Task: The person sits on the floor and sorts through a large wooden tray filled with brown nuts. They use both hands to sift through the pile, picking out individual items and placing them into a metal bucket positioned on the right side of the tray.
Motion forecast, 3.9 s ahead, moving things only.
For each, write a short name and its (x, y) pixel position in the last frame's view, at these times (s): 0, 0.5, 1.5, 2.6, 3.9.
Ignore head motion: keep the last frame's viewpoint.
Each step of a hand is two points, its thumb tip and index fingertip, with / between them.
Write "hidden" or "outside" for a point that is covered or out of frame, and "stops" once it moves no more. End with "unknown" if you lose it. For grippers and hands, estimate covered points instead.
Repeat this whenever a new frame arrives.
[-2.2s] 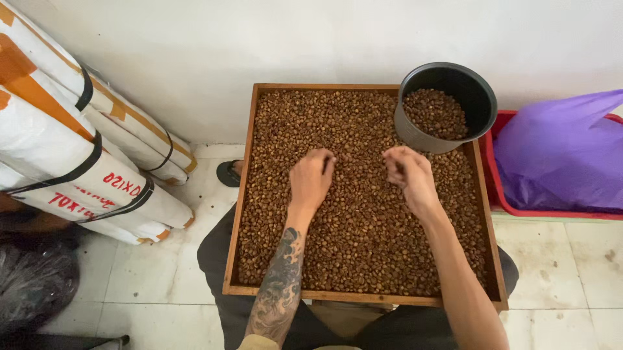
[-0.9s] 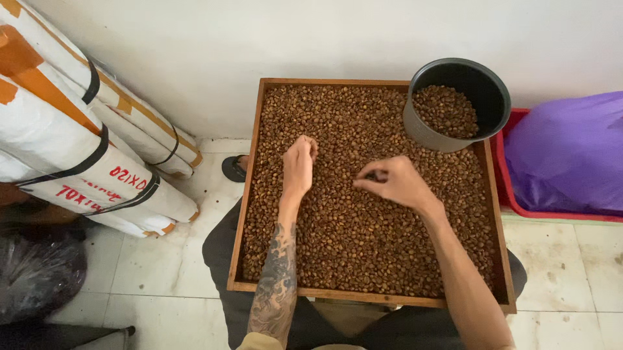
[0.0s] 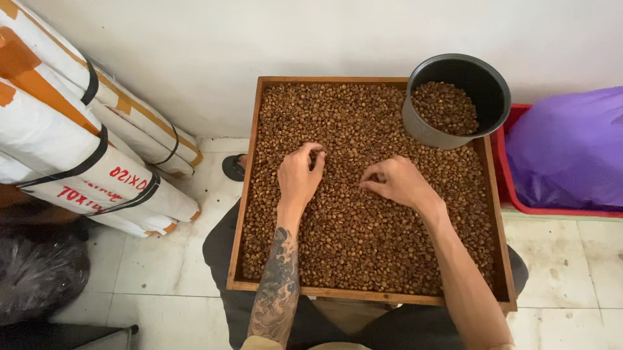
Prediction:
handful of brown nuts: (376, 178) (403, 162) (359, 177) (455, 100) hidden
left hand: (320, 153)/(320, 149) (348, 182)/(345, 177) (325, 152)/(328, 154) (416, 245)/(419, 210) (310, 142)/(314, 140)
right hand: (363, 185)/(361, 183) (399, 138)/(392, 147) (353, 180)/(355, 179) (447, 92)/(443, 87) (346, 171)/(353, 153)

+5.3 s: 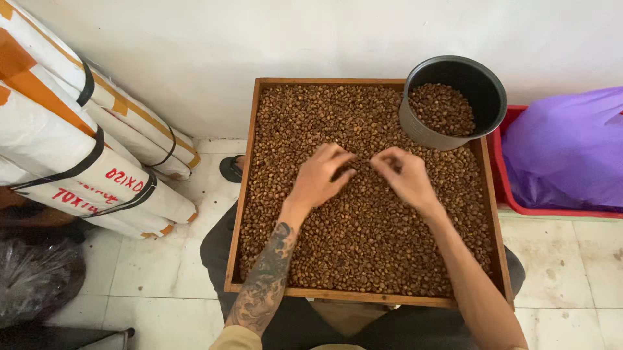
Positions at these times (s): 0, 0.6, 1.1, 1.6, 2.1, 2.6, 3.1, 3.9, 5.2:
handful of brown nuts: (393, 164) (394, 168) (392, 172) (412, 164) (394, 168) (386, 181) (389, 173) (393, 167) (431, 158)
left hand: (355, 172)/(354, 159) (363, 172)/(362, 163) (331, 145)/(336, 146) (363, 168)/(366, 165) (365, 173)/(366, 168) (337, 151)/(334, 164) (337, 157)/(338, 162) (350, 167)/(349, 162) (301, 138)/(307, 150)
right hand: (373, 162)/(373, 160) (377, 165)/(376, 164) (378, 173)/(377, 170) (389, 167)/(389, 159) (378, 169)/(379, 167) (363, 190)/(365, 181) (374, 175)/(368, 173) (384, 159)/(377, 162) (410, 149)/(411, 153)

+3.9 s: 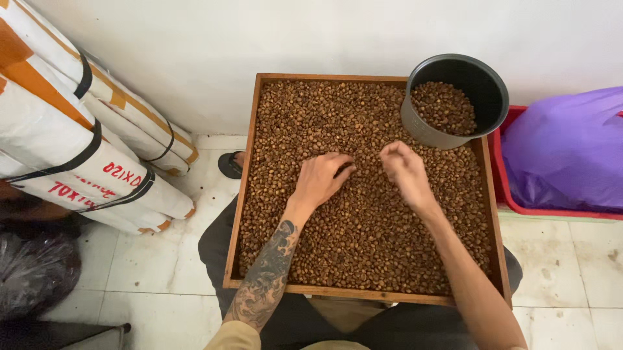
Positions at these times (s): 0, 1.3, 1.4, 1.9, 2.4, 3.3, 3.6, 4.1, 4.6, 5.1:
handful of brown nuts: (395, 164) (434, 155) (428, 160) (438, 158) (435, 160) (419, 160) (397, 165) (381, 166) (364, 166) hidden
left hand: (352, 163)/(351, 159) (303, 134)/(308, 146) (300, 133)/(312, 146) (358, 167)/(357, 155) (334, 150)/(341, 161) (312, 146)/(305, 149) (309, 137)/(306, 155) (323, 149)/(319, 147) (299, 138)/(309, 148) (310, 141)/(308, 147)
right hand: (386, 156)/(379, 159) (413, 147)/(414, 151) (409, 153)/(416, 149) (418, 156)/(418, 156) (432, 138)/(422, 156) (397, 144)/(394, 161) (383, 159)/(387, 153) (345, 171)/(345, 164) (356, 151)/(348, 160) (311, 196)/(313, 195)

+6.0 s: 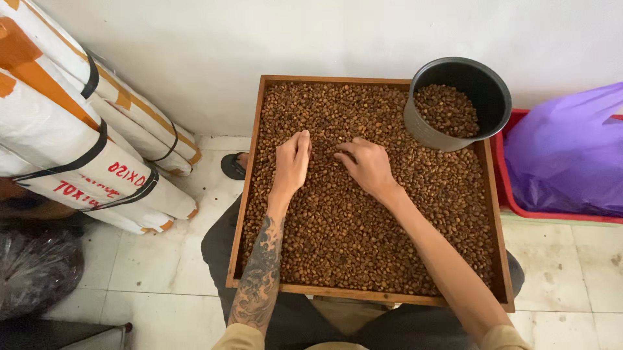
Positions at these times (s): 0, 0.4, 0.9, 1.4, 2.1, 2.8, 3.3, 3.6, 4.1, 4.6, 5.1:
handful of brown nuts: hidden (350, 168) (439, 125) hidden hidden hidden hidden hidden hidden hidden hidden
handful of brown nuts: hidden hidden hidden hidden hidden hidden hidden hidden (408, 161) (401, 175) (414, 169)
left hand: (302, 134)/(312, 154) (345, 141)/(344, 159) (347, 144)/(344, 137) (381, 147)/(359, 116) (384, 237)/(388, 213) (307, 183)/(311, 169) (306, 181)/(310, 169) (325, 163)/(328, 159) (331, 153)/(328, 154) (357, 168)/(357, 158) (325, 155)/(335, 163)
right hand: (339, 153)/(339, 148) (353, 151)/(341, 160) (444, 92)/(432, 121) (462, 87)/(442, 97) (413, 204)/(425, 176) (306, 198)/(310, 171) (356, 162)/(363, 140) (367, 169)/(370, 160) (387, 153)/(386, 153) (383, 171)/(384, 165) (404, 164)/(399, 167)

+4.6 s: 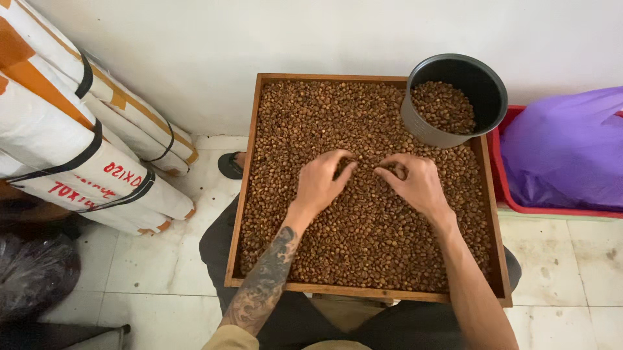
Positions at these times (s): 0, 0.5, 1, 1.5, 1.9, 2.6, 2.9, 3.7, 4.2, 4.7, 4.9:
handful of brown nuts: (398, 172) (411, 166) (409, 171) (388, 174) (403, 165) (388, 186) (380, 197) (394, 231) (391, 239) (388, 246) (409, 220)
left hand: (355, 166)/(354, 155) (322, 153)/(333, 161) (362, 186)/(361, 176) (336, 161)/(343, 174) (362, 163)/(362, 158) (309, 172)/(322, 187) (291, 212)/(304, 225) (336, 201)/(332, 195) (313, 206)/(328, 218) (346, 233)/(353, 251) (419, 251)/(410, 256)
right hand: (380, 169)/(382, 162) (401, 161)/(396, 164) (404, 157)/(398, 169) (370, 170)/(369, 160) (402, 155)/(393, 156) (390, 149)/(383, 153) (359, 194)/(360, 190) (391, 216)/(378, 217) (366, 217)/(368, 208) (392, 228)/(376, 234) (393, 228)/(373, 247)

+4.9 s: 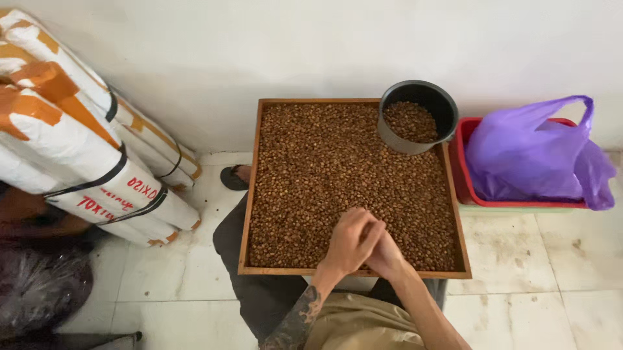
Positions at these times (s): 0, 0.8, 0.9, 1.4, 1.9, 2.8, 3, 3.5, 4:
handful of brown nuts: (380, 206) (432, 127) hidden hidden hidden hidden hidden hidden hidden
left hand: (381, 221)/(377, 229) (331, 186)/(316, 172) (331, 176)/(311, 158) (410, 190)/(396, 163) (376, 208)/(371, 184) (313, 190)/(316, 188) (311, 193)/(316, 187) (344, 195)/(339, 191) (317, 193)/(328, 201)
right hand: (368, 214)/(354, 228) (444, 108)/(431, 112) (427, 94)/(423, 90) (433, 175)/(424, 166) (395, 195)/(405, 181) (360, 198)/(359, 196) (366, 193)/(363, 189) (356, 196)/(358, 193) (365, 180)/(364, 182)

